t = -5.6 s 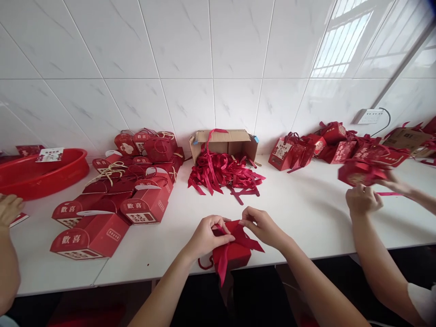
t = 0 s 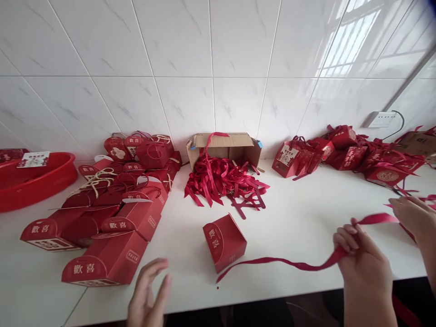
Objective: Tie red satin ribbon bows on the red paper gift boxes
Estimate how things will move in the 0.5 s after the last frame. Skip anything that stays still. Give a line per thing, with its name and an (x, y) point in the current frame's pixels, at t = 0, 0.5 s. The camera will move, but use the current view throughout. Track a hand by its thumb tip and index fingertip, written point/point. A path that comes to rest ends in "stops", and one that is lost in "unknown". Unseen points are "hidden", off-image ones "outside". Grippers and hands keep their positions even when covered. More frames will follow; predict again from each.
long red satin ribbon: (334, 258) (271, 247)
right hand: (350, 227)/(352, 225) (264, 239)/(265, 251)

